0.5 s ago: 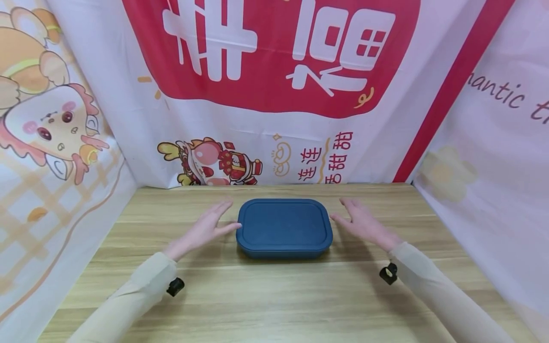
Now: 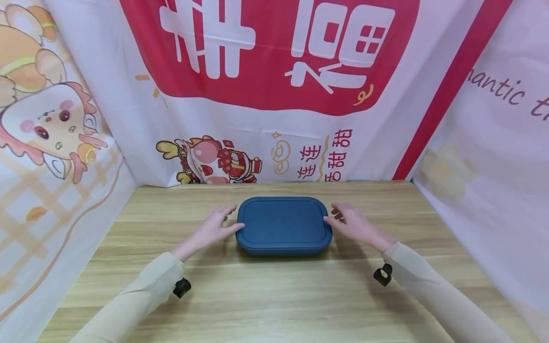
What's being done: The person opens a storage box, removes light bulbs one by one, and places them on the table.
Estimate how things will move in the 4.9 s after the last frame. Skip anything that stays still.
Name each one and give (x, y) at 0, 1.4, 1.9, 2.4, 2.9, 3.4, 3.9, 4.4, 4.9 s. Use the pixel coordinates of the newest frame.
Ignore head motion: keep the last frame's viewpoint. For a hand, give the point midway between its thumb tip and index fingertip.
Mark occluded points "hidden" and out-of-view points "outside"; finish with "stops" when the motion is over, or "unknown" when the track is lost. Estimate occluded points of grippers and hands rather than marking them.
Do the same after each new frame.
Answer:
dark blue box lid: (284, 223) (284, 222) (283, 222) (284, 219) (279, 217) (264, 216) (243, 217) (225, 217) (209, 217)
left hand: (237, 214) (239, 215) (239, 215) (239, 211) (232, 209) (219, 209) (198, 211) (179, 210) (163, 210)
right hand: (323, 213) (319, 224) (319, 222) (318, 220) (316, 218) (303, 211) (284, 214) (266, 213) (251, 212)

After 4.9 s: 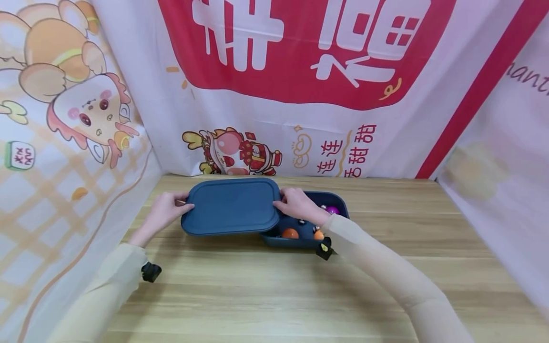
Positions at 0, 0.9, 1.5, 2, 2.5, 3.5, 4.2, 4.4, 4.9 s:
dark blue box lid: (232, 207) (200, 205) (187, 210) (187, 221) (188, 223) stops
left hand: (189, 199) (157, 196) (145, 200) (146, 211) (149, 215) (149, 215) (149, 212) (153, 207) (176, 200)
right hand: (272, 204) (242, 205) (229, 211) (227, 222) (226, 225) (224, 226) (223, 222) (223, 218) (239, 209)

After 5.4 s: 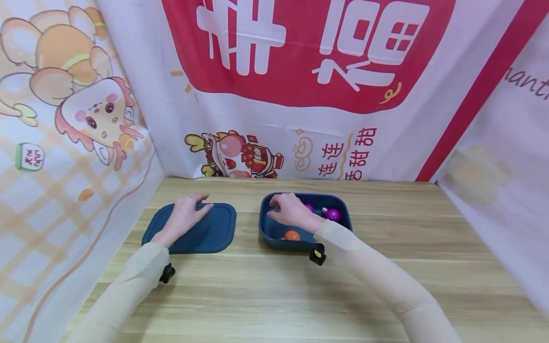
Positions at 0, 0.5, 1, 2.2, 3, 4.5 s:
left hand: (207, 199) (231, 204) (250, 211) (263, 218) (262, 219) unknown
right hand: (264, 210) (282, 214) (303, 213) (321, 224) stops

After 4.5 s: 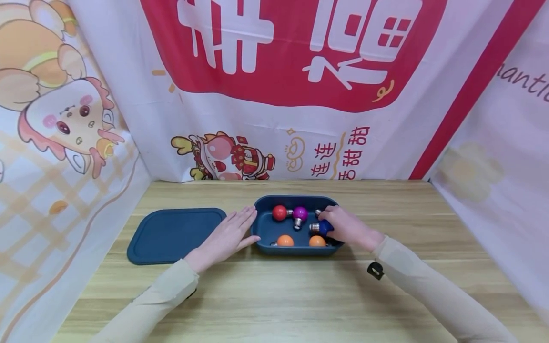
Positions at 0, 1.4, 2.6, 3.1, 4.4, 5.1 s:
blue light bulb: (325, 227) (346, 213) (366, 219) (370, 222) (372, 228) (372, 229)
right hand: (317, 227) (338, 212) (358, 218) (362, 222) (365, 226) (365, 227)

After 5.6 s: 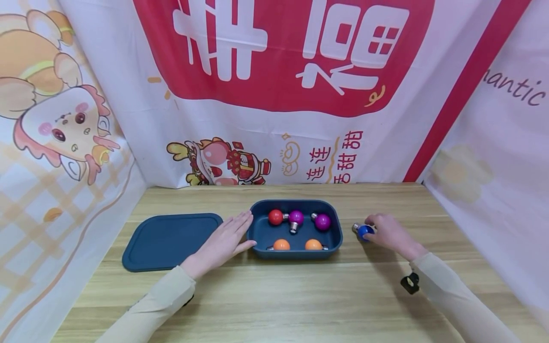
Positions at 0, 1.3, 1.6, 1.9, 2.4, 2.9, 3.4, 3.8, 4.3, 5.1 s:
right hand: (359, 230) (358, 222) (353, 219) (349, 218) (335, 223) (321, 231) (312, 237) (309, 240) stops

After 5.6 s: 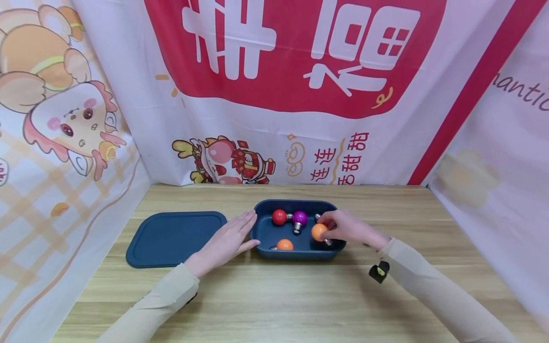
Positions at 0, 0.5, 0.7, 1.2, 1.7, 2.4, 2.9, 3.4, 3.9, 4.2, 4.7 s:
orange light bulb: (320, 232) (329, 222) (334, 218) (349, 212) (362, 210) (374, 214) (378, 217) (379, 223) stops
right hand: (314, 230) (323, 220) (327, 216) (342, 209) (356, 207) (367, 211) (371, 215) (373, 221) stops

